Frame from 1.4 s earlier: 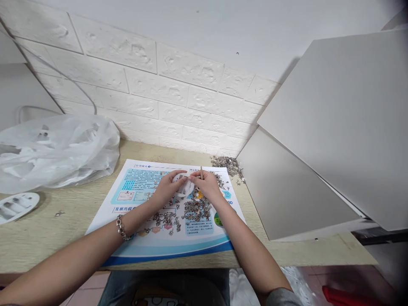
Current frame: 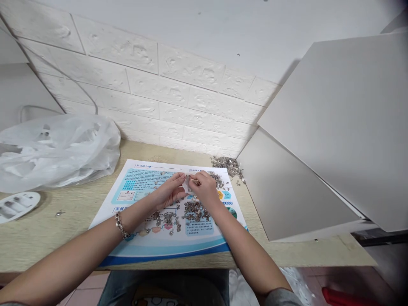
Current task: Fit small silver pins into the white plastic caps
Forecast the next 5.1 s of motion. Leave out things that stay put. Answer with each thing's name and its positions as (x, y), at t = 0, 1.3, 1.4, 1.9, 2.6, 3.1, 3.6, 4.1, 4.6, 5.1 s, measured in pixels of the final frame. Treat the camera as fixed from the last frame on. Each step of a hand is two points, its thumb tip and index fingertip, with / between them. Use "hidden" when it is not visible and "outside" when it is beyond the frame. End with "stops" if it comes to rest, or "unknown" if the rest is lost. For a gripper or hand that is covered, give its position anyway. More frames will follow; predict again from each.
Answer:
small silver pin: (193, 178) (200, 176) (199, 176) (195, 173) (208, 174) (208, 176) (208, 176) (211, 178) stops
left hand: (187, 177)/(188, 178) (184, 174)/(190, 175) (183, 173)/(190, 173) (190, 179)/(192, 178) (181, 183)/(190, 183) (180, 182)/(190, 182) (182, 181)/(190, 181) (179, 184)/(188, 181) (179, 183)/(190, 182) (182, 186)/(191, 184)
right hand: (192, 181)/(189, 183) (196, 176)/(196, 177) (196, 177)/(195, 178) (193, 177)/(190, 170) (194, 181)/(190, 180) (192, 181)/(189, 181) (193, 180)/(189, 179) (192, 181)/(188, 174) (192, 185)/(188, 185) (193, 184)/(190, 184)

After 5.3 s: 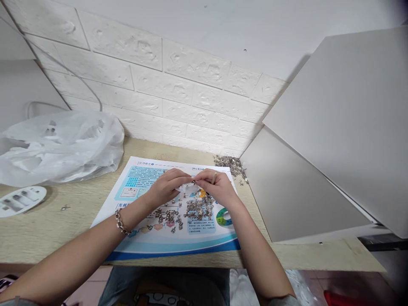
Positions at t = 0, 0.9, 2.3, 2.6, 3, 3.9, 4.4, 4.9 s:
small silver pin: (214, 178) (210, 177) (210, 174) (210, 173) (209, 173) (201, 174) (198, 176) (194, 178)
left hand: (183, 184)/(193, 182) (184, 184)/(191, 183) (189, 186)/(193, 186) (187, 184)/(193, 185) (188, 183)/(194, 184) (194, 185)/(195, 179) (191, 179)/(191, 186) (192, 180)/(190, 187)
right hand: (197, 182)/(193, 182) (197, 181)/(192, 182) (195, 182)/(197, 187) (195, 180)/(197, 185) (195, 178)/(196, 183) (204, 168)/(203, 171) (193, 182)/(193, 180) (191, 183)/(192, 179)

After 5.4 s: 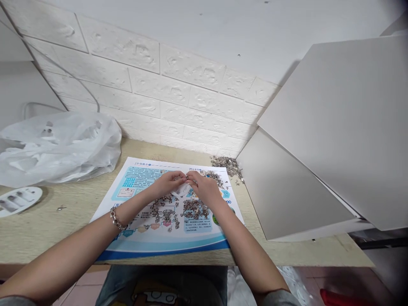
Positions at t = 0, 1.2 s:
left hand: (188, 180)/(186, 185) (187, 184)/(188, 170)
right hand: (188, 181)/(187, 178) (194, 174)/(193, 177)

